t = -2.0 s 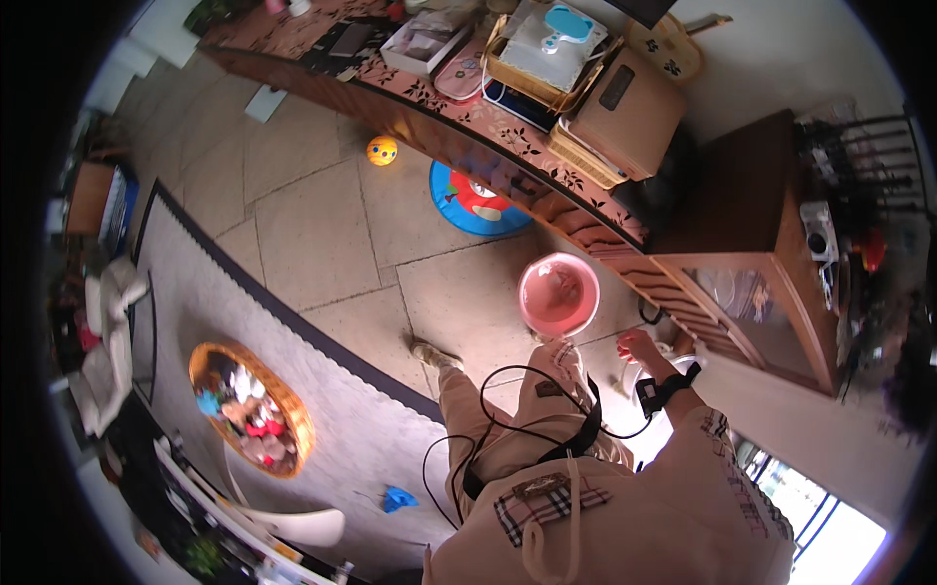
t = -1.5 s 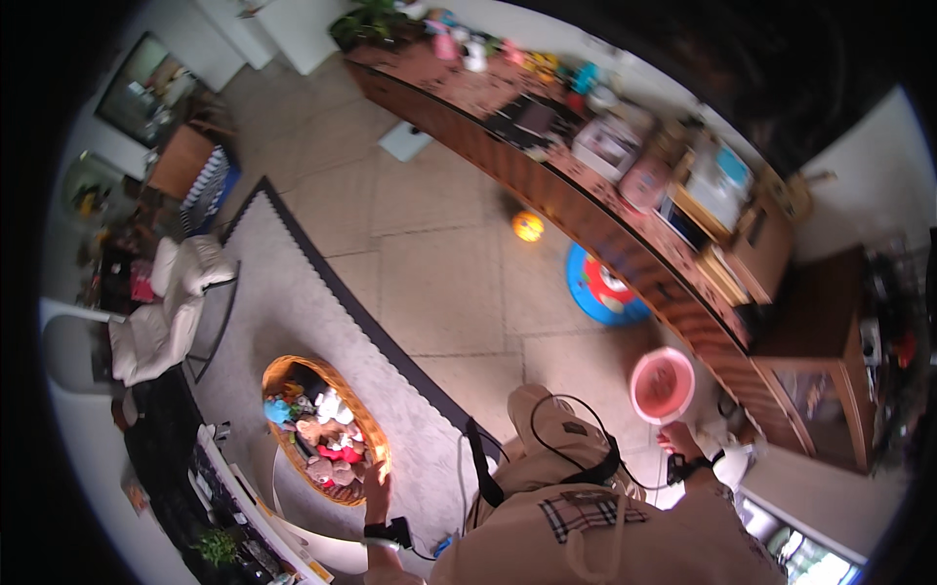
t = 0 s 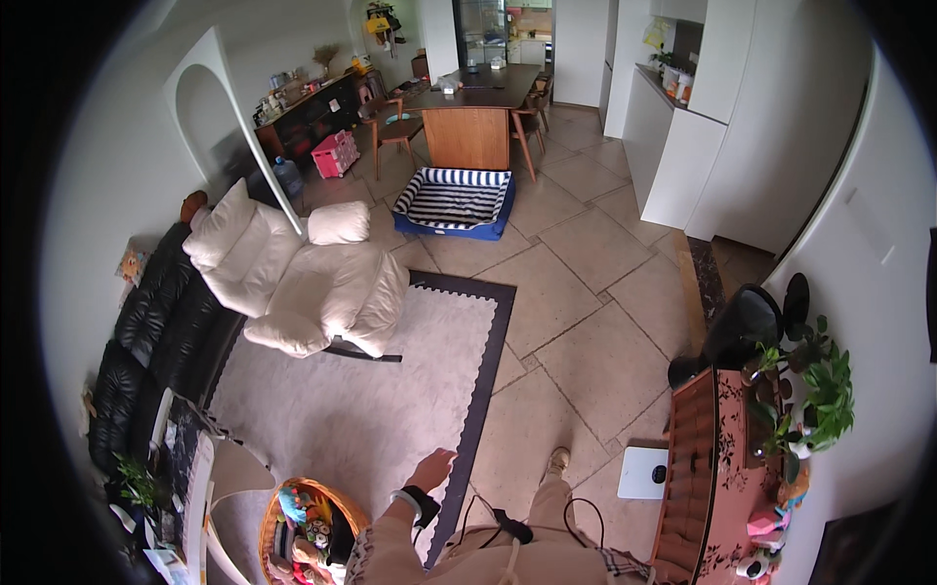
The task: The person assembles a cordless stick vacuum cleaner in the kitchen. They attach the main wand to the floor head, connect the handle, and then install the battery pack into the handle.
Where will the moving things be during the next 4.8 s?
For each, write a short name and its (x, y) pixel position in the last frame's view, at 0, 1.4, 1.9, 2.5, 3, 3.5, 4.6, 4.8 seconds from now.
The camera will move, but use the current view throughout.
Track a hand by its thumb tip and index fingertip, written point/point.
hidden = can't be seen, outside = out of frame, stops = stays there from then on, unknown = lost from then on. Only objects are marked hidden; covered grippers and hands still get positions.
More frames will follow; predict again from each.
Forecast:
left hand: (450, 467)/(456, 455) (569, 181)/(570, 174) (597, 118)/(600, 123) (608, 95)/(609, 99) (571, 80)/(572, 81) (576, 70)/(576, 68) (537, 54)/(537, 54) (532, 54)/(531, 54)
right hand: (623, 552)/(628, 552) (661, 242)/(662, 252) (599, 117)/(594, 108) (604, 95)/(600, 89) (591, 77)/(587, 76) (596, 75)/(595, 75) (550, 56)/(548, 57) (544, 55)/(543, 56)

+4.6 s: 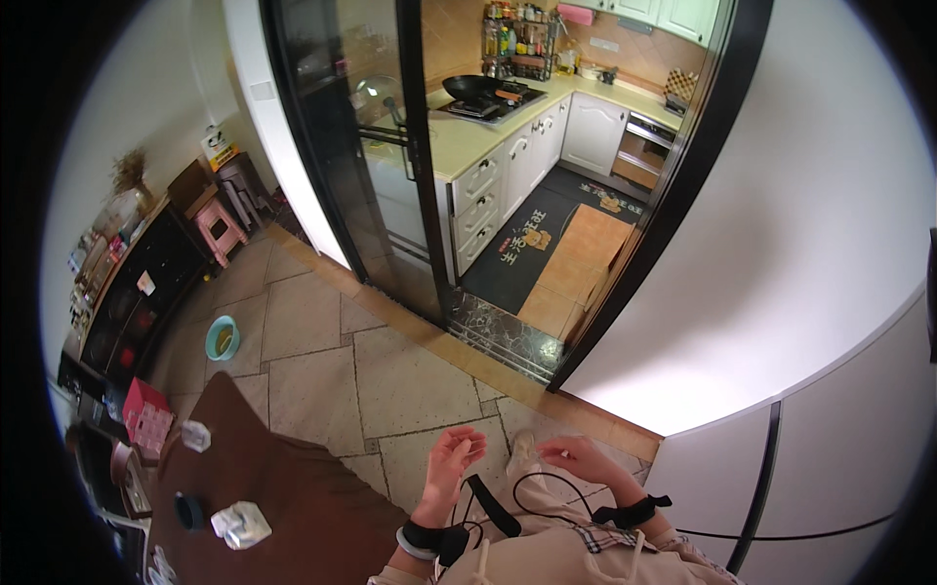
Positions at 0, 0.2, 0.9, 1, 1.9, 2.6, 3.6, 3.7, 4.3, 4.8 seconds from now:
left hand: (466, 440)/(470, 429) (468, 366)/(470, 359) (498, 194)/(500, 192) (504, 184)/(506, 182) (593, 144)/(595, 144) (652, 145)/(654, 146) (737, 199)/(739, 201) (740, 201)/(741, 203) (763, 222)/(765, 224) (768, 223)/(768, 224)
right hand: (546, 458)/(538, 447) (537, 388)/(531, 382) (536, 230)/(535, 229) (540, 221)/(539, 222) (625, 182)/(626, 185) (656, 190)/(656, 198) (688, 220)/(686, 227) (690, 221)/(688, 228) (717, 229)/(716, 239) (755, 281)/(759, 291)

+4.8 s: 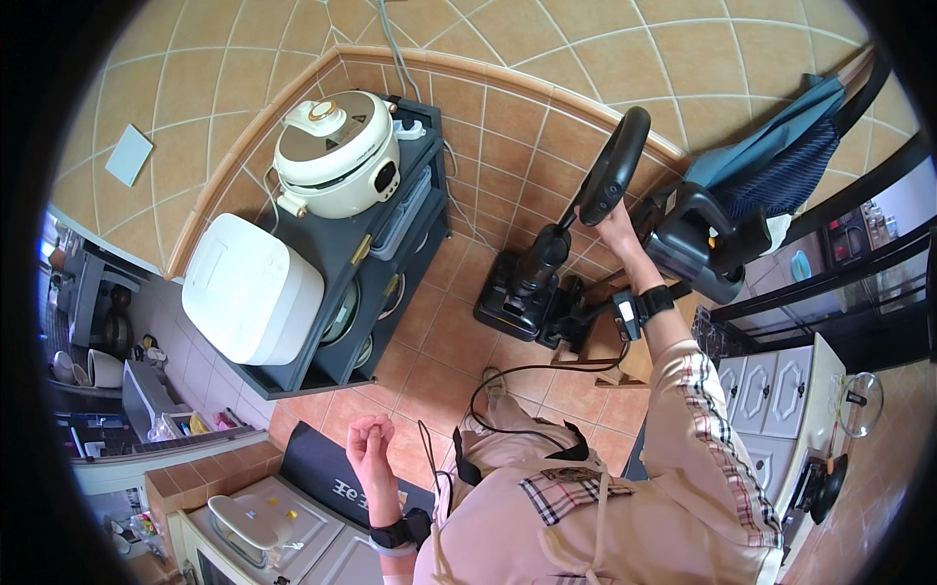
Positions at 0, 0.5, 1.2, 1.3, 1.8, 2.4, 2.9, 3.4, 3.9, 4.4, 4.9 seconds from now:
black cordless stick vacuum: (687, 253) (687, 253) (682, 251) (682, 255) (681, 275) (686, 255) (686, 255) (686, 255) (686, 255) (686, 255) (674, 266)
small wooden stool: (622, 344) (622, 344) (622, 344) (622, 344) (622, 344) (622, 344) (631, 340) (636, 345) (663, 362) (678, 351) (678, 351)
left hand: (374, 427)/(373, 422) (383, 413)/(384, 409) (405, 373)/(407, 368) (406, 372)/(409, 368) (411, 371)/(415, 368) (435, 361)/(437, 358) (523, 411)/(524, 409) (570, 428)/(573, 424) (586, 422)/(590, 416) (586, 416)/(590, 411) (521, 443)/(522, 436)
right hand: (578, 212)/(596, 180) (598, 271)/(609, 255) (639, 278)/(644, 271) (638, 280)/(641, 272) (636, 292)/(639, 283) (658, 345)/(674, 342) (660, 348)/(658, 354) (663, 354)/(659, 359) (686, 382)/(680, 385) (644, 320)/(654, 291) (636, 290)/(639, 279)

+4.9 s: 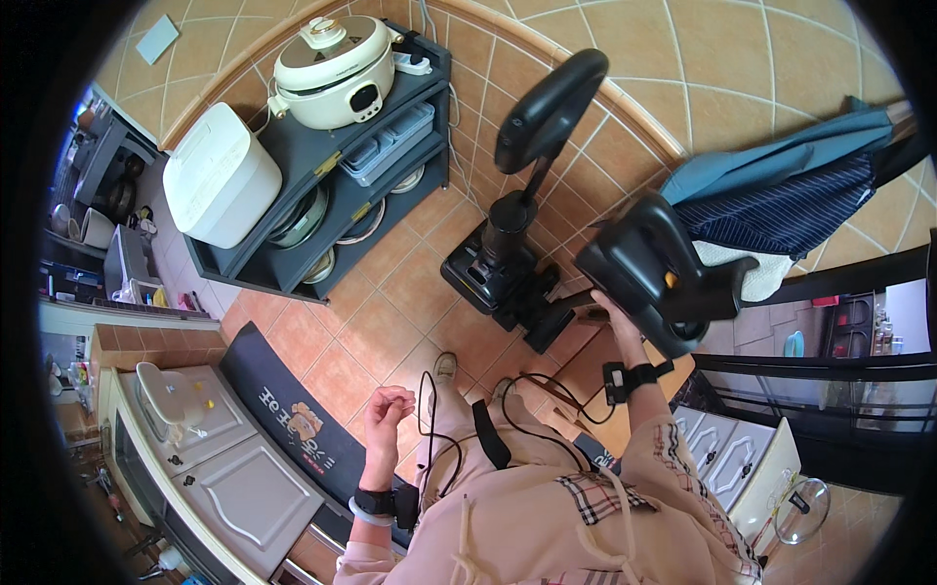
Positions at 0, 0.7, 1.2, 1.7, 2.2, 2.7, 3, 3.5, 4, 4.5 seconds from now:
black cordless stick vacuum: (641, 278) (686, 265) (694, 305) (648, 419) (573, 453) (516, 491) (483, 484) (451, 499) (409, 538) (398, 541)
left hand: (400, 398)/(403, 392) (389, 361)/(392, 354) (380, 354)/(385, 348) (383, 348)/(389, 342) (388, 375)/(394, 370) (387, 444)/(392, 441) (411, 489)/(437, 459) (404, 509)/(448, 455) (367, 524)/(439, 475) (360, 520)/(429, 469)
right hand: (600, 295)/(610, 286) (641, 298)/(661, 278) (638, 336)/(662, 312) (621, 417)/(637, 393) (554, 451)/(570, 422) (508, 468)/(525, 434) (489, 467)/(510, 434) (482, 524)/(524, 494) (433, 544)/(502, 553) (420, 537)/(459, 553)

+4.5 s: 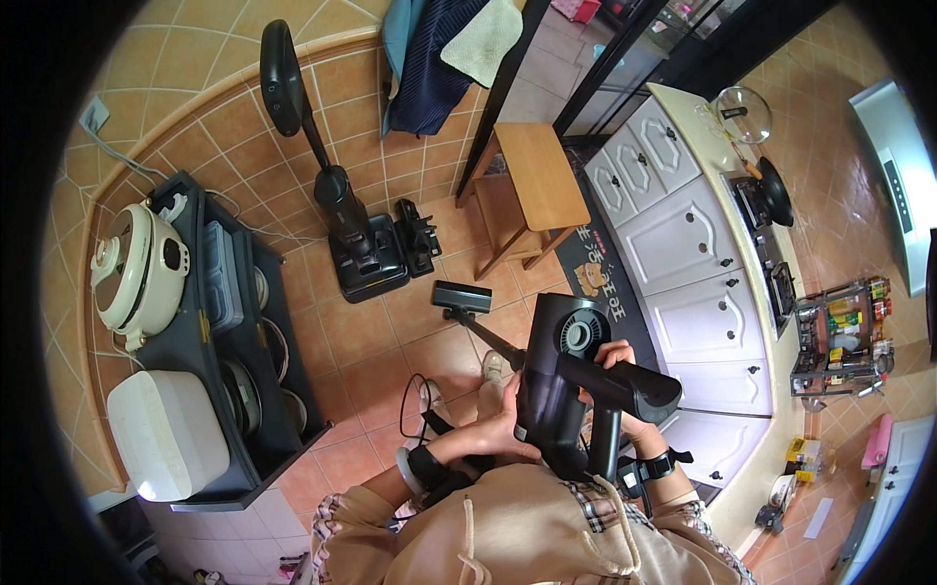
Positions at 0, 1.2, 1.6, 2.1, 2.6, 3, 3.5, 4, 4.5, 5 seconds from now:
black cordless stick vacuum: (555, 380) (559, 325) (560, 321) (551, 310) (565, 304) (537, 262) (510, 217) (447, 207) (418, 233) (434, 287)
left hand: (540, 459)/(511, 369) (550, 395)/(519, 325) (554, 393)/(524, 321) (535, 395)/(517, 312) (535, 358)/(539, 334) (529, 367)/(502, 275) (513, 239)/(499, 183) (371, 189)/(393, 200) (354, 250)/(369, 239) (400, 364)/(407, 313)
right hand: (575, 396)/(606, 365) (589, 328)/(595, 304) (589, 323)/(584, 306) (574, 317)/(593, 283) (595, 312)/(600, 295) (546, 265)/(578, 224) (497, 200)/(529, 163) (499, 246)/(500, 242) (429, 251)/(467, 230) (392, 285)/(471, 246)

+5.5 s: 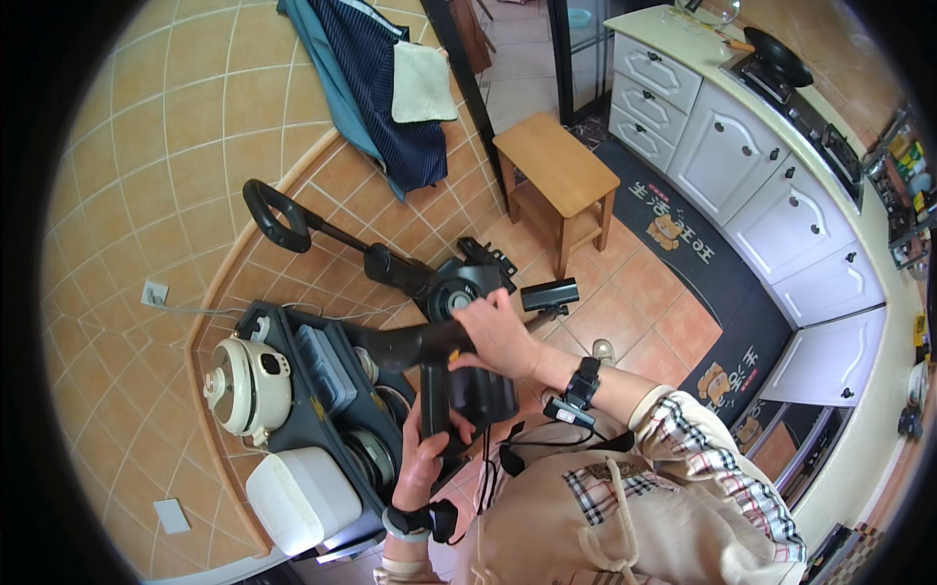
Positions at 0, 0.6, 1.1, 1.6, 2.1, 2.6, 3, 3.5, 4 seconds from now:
black cordless stick vacuum: (466, 345) (470, 387) (468, 395) (469, 398) (468, 393) (467, 389) (467, 349) (478, 339) (480, 338)
left hand: (446, 434)/(452, 390) (462, 483)/(454, 439) (463, 483)/(454, 446) (464, 485)/(457, 449) (463, 481)/(460, 453) (458, 462)/(457, 447) (462, 403)/(466, 391) (475, 385)/(475, 376) (475, 388)/(482, 375)
right hand: (453, 371)/(452, 314) (464, 425)/(449, 391) (476, 420)/(470, 394) (473, 425)/(466, 399) (474, 425)/(464, 396) (467, 423)/(451, 388) (470, 377)/(463, 317) (477, 362)/(479, 309) (479, 360)/(482, 309)

